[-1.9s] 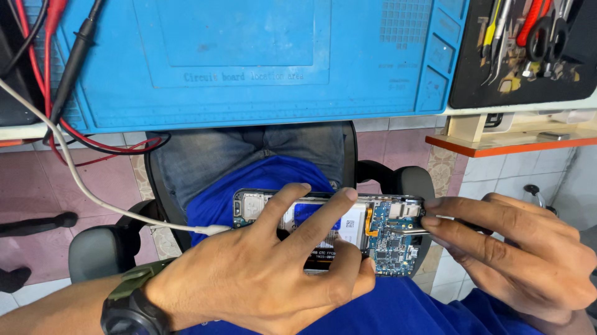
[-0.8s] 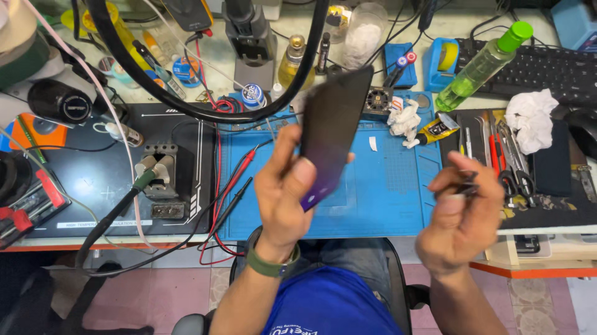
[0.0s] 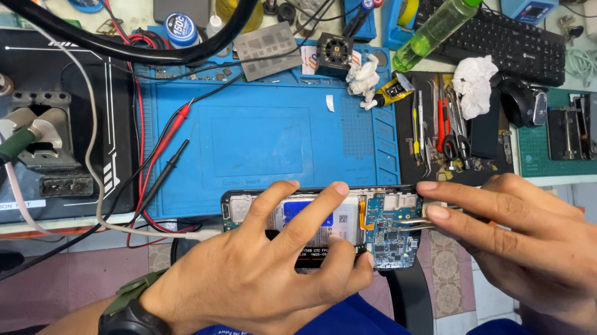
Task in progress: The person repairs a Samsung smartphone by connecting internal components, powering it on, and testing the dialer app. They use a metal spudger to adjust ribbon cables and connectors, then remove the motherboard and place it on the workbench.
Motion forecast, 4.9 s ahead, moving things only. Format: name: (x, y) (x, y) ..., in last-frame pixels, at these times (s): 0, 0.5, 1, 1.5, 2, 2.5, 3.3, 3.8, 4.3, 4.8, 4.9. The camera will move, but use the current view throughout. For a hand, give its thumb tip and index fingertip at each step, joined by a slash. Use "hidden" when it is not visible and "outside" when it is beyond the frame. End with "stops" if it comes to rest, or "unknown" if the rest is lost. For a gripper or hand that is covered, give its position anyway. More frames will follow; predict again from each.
left hand: (341, 292)/(359, 258) (345, 286)/(354, 251) (346, 278)/(345, 249) (345, 276)/(338, 248) (348, 278)/(340, 249) (350, 278)/(342, 249) (345, 278)/(342, 251) (345, 278)/(341, 247) (350, 277)/(339, 249) stops

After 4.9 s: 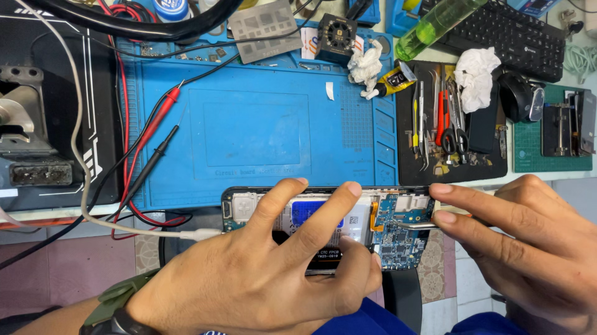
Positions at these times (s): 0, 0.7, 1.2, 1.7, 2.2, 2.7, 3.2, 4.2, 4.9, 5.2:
black Samsung smartphone: (328, 230) (328, 229) (328, 231) (327, 230) (328, 232) (327, 233) (327, 234) (327, 234) (328, 234) (328, 183)
curved metal tweezers: (432, 225) (432, 226) (433, 226) (431, 226) (435, 228) (431, 227) (431, 228) (431, 228) (432, 227) (481, 197)
white charging cable: (75, 144) (74, 144) (74, 145) (76, 145) (70, 148) (76, 159) (79, 171) stops
left hand: (367, 280)/(354, 248) (370, 284)/(355, 250) (366, 280)/(353, 247) (362, 277)/(357, 244) (367, 286)/(355, 254) (365, 285)/(356, 254) (361, 289)/(355, 253) (364, 292)/(358, 259) (364, 290)/(356, 258) (322, 240)/(337, 209)
right hand: (460, 231)/(441, 210) (460, 234)/(444, 210) (461, 234)/(445, 210) (461, 231)/(444, 211) (462, 233)/(449, 211) (455, 228)/(445, 208) (455, 231)/(445, 208) (455, 229)/(445, 206) (454, 227)/(441, 206) (549, 220)/(568, 203)

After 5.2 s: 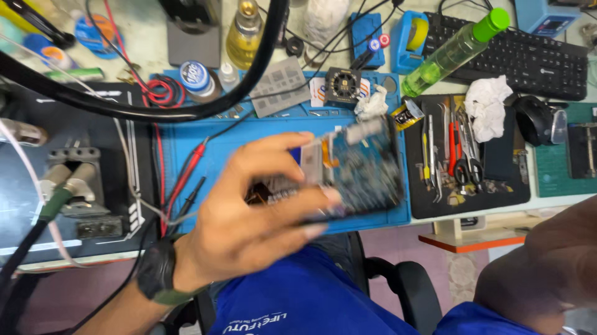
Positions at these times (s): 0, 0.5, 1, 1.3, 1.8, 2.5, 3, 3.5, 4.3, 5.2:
black Samsung smartphone: (317, 177) (265, 120) (225, 130) (228, 147) (271, 176) (287, 194) (275, 188) (271, 135) (267, 171) (219, 176)
curved metal tweezers: (475, 190) (538, 153) (485, 150) (447, 151) (339, 182) (334, 177) (419, 153) (358, 162) hidden (366, 171)
white charging cable: (129, 172) (166, 149) (177, 156) (183, 160) (192, 166) (186, 187) (174, 189) (179, 169) (203, 160) (245, 261)
left hand: (315, 225)/(324, 198) (219, 136)/(239, 68) (162, 148)/(230, 90) (168, 171)/(224, 105) (230, 193)/(257, 140) (258, 222)/(268, 173) (232, 211)/(263, 151) (219, 142)/(259, 85) (228, 181)/(253, 138) (167, 199)/(218, 156)
right hand: (542, 209)/(559, 192) (534, 163)/(533, 154) (485, 157)/(495, 151) (451, 159)/(459, 152) (311, 203)/(335, 163) (310, 208)/(333, 161) (413, 170)/(415, 151) (357, 168)/(357, 157) (335, 146)/(342, 134) (293, 260)/(286, 256)

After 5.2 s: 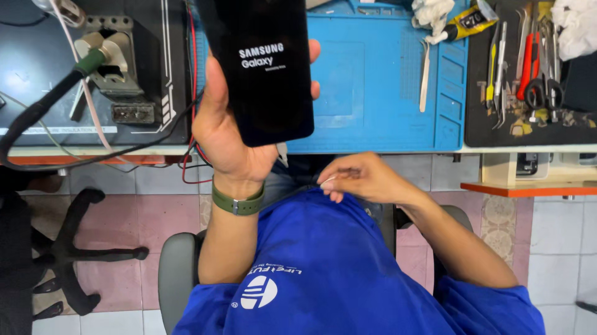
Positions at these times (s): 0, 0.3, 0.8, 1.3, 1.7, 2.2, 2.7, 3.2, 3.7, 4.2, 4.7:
black Samsung smartphone: (259, 47) (256, 59) (210, 45) (230, 24) (292, 25) (347, 37) (350, 40) (326, 13) outside (306, 5) (328, 3)
white charging cable: (282, 154) (279, 160) (255, 157) (251, 122) (208, 17) (237, 24) (233, 23) (236, 22) (234, 16) (239, 20) (246, 16)
left hand: (202, 62)/(259, 24) (189, 66)/(247, 19) (149, 77)/(209, 29) (167, 44)/outside (235, 33)/outside (298, 29)/outside (306, 35)/outside (278, 16)/outside (253, 14)/outside (261, 17)/outside (276, 17)/outside
right hand: (327, 184)/(320, 181) (306, 173)/(307, 170) (274, 118)/(275, 104) (261, 117)/(260, 100) (331, 224)/(311, 207) outside outside (362, 59)/outside (307, 101)/(362, 55) (344, 99)/(356, 80) (347, 112)/(358, 107)

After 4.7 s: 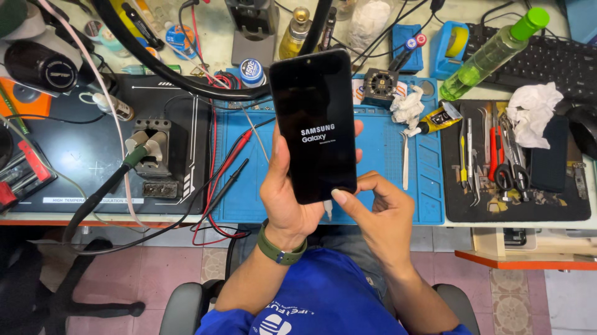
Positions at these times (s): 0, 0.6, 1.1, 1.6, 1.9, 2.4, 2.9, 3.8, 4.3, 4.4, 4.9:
black Samsung smartphone: (316, 127) (328, 140) (343, 151) (362, 162) (351, 154) (303, 130) (302, 133) (316, 144) (304, 136) (306, 136) (323, 143)
white charging cable: (256, 135) (243, 131) (247, 132) (258, 130) (251, 136) (243, 123) (242, 123) (248, 133) (244, 129) (247, 125) (256, 136)
left hand: (277, 139)/(305, 97) (280, 158)/(314, 107) (291, 172)/(327, 120) (313, 172)/(353, 123) (305, 167)/(337, 121) (264, 160)/(287, 108) (261, 163)/(284, 106) (279, 168)/(299, 114) (262, 159)/(287, 112) (265, 159)/(291, 109) (282, 166)/(303, 109)
right hand: (337, 195)/(347, 191) (341, 206)/(340, 195) (351, 180)/(401, 124) (389, 126)/(428, 78) (370, 149)/(432, 82) (303, 214)/(359, 164) (332, 203)/(352, 183) (305, 205)/(369, 132) (310, 212)/(366, 147) (320, 208)/(379, 144) (329, 183)/(388, 118)

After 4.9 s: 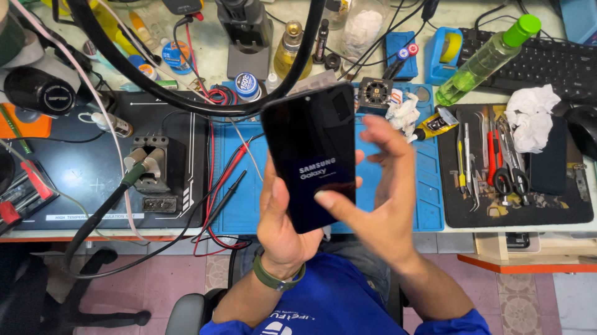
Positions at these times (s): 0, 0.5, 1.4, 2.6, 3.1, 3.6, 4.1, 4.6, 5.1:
black Samsung smartphone: (313, 157) (356, 194) (376, 202) (309, 163) (303, 157) (305, 158) (307, 159) (303, 153) (313, 150)
white charging cable: (248, 153) (259, 152) (255, 165) (245, 148) (241, 147) (241, 147) stops
left hand: (273, 182)/(295, 124) (311, 212)/(332, 157) (329, 219)/(356, 174) (276, 207)/(288, 153) (269, 198)/(286, 142) (271, 197)/(289, 142) (271, 197)/(292, 142) (263, 179)/(287, 132) (281, 175)/(299, 133)
right hand: (323, 195)/(378, 131) (375, 182)/(421, 131) (369, 169)/(411, 85) (321, 233)/(352, 195) (352, 207)/(353, 199) (310, 238)/(349, 195) (345, 216)/(354, 203) (320, 223)/(348, 199) (338, 215)/(352, 197)

